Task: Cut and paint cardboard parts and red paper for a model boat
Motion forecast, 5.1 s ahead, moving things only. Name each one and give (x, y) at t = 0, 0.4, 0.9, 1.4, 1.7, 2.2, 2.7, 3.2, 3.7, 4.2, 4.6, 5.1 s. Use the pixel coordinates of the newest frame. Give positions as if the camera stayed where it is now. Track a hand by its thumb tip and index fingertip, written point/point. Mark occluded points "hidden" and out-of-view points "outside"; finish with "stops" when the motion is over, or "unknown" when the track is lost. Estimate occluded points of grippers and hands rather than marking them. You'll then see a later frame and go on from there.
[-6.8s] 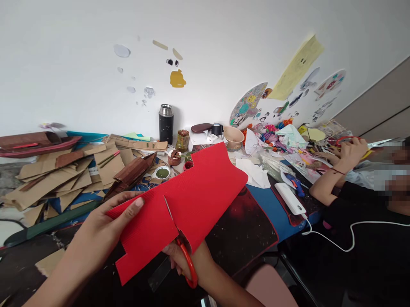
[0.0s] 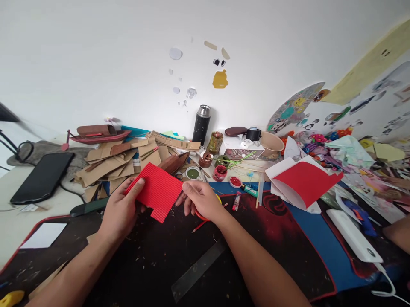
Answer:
small red corrugated paper piece: (158, 190) (174, 190) (177, 191) (178, 192) (178, 192) (179, 192) (177, 191) (177, 189) (204, 167) stops
brown cardboard model boat: (173, 163) (173, 163) (173, 163) (173, 163) (173, 163) (173, 163) (173, 163) (173, 163) (173, 163) (167, 169) (167, 169) (161, 180)
left hand: (150, 178)/(148, 183) (164, 188)/(160, 201) (170, 192)/(166, 194) (175, 199)/(170, 194) (176, 199)/(171, 192) (173, 196)/(170, 197) (171, 195)/(167, 197) (172, 195)/(167, 196) (149, 175)/(142, 167) (172, 176)/(156, 154) (168, 178)/(160, 155) (154, 190)/(155, 164)
right hand: (180, 183)/(178, 194) (188, 181)/(194, 193) (187, 188)/(190, 194) (187, 187)/(193, 194) (182, 191)/(187, 196) (183, 189)/(187, 194) (186, 187)/(189, 195) (186, 187)/(188, 194) (214, 168)/(210, 175) (219, 165)/(211, 171) stops

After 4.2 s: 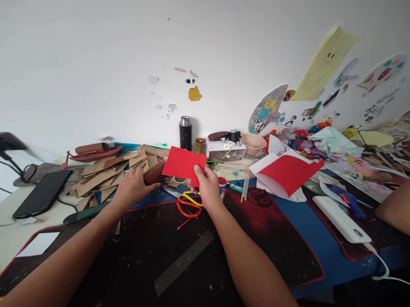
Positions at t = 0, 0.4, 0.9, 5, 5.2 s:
small red corrugated paper piece: (185, 165) (183, 166) (184, 164) (178, 171) (179, 169)
brown cardboard model boat: (154, 174) (154, 174) (146, 183) hidden (157, 198)
left hand: (159, 180)/(145, 162) (156, 183)/(149, 163) (140, 193)/(143, 172) unknown
right hand: (195, 162)/(192, 171) (193, 163)/(191, 173) (195, 163)/(191, 171) (187, 168)/(188, 178) (189, 167)/(187, 175)

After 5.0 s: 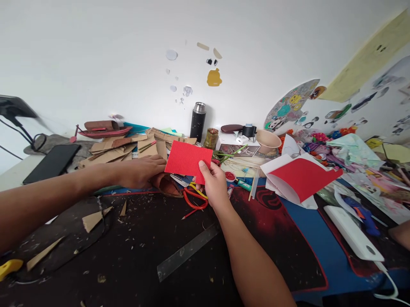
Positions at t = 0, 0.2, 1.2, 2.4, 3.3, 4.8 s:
small red corrugated paper piece: (189, 160) (190, 159) (190, 160) (163, 157) (168, 159) (130, 139)
brown cardboard model boat: hidden (164, 185) (163, 187) (157, 177) stops
right hand: (200, 159)/(198, 169) (201, 158)/(197, 166) (200, 159)/(197, 166) (182, 153)/(184, 163) (174, 169)/(178, 175) (178, 164)/(179, 169)

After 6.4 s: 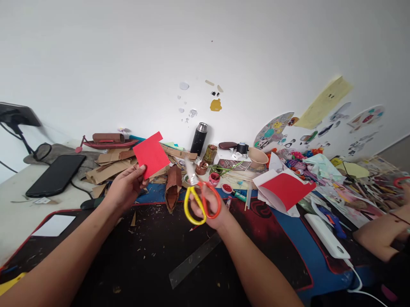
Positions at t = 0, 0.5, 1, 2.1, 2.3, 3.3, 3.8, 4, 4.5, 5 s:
scissors with orange and yellow handles: (197, 191) (193, 179) (202, 180) (199, 182) (198, 181) (184, 193) stops
left hand: (149, 167)/(143, 170) (147, 166)/(142, 168) (152, 168)/(142, 170) (149, 166)/(144, 170) (148, 164)/(141, 169) (156, 169)/(150, 173) (158, 170)/(151, 173) stops
right hand: (204, 184)/(193, 197) (204, 164)/(191, 187) (206, 164)/(194, 178) (208, 167)/(183, 175) (201, 172)/(181, 176) (172, 192)/(170, 187) stops

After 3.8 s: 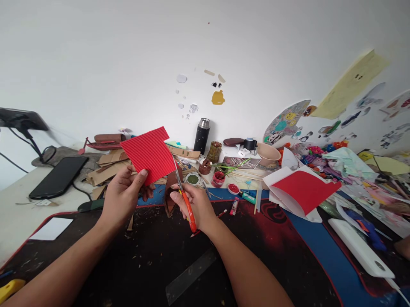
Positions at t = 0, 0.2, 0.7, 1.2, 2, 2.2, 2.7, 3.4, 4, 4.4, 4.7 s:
small red corrugated paper piece: (149, 155) (150, 155) (149, 156) (150, 156) (152, 159) (151, 158) (150, 157) (152, 159) (157, 163) (163, 166) (163, 167)
left hand: (152, 170)/(145, 174) (152, 170)/(146, 174) (152, 170)/(146, 174) (154, 171)/(148, 174) (156, 172)/(151, 175) (156, 173)/(151, 176) (153, 172)/(148, 174) (154, 174)/(148, 175) (160, 178)/(155, 179) (166, 182)/(161, 183) (165, 182)/(161, 182)
right hand: (170, 193)/(169, 189) (167, 195)/(169, 189) (168, 194)/(169, 189) (168, 193)/(170, 191) (172, 192)/(172, 196) (169, 194)/(171, 195) (164, 202)/(167, 192) (169, 193)/(169, 195) (173, 188)/(176, 200) (176, 186)/(183, 201) (176, 185)/(184, 201)

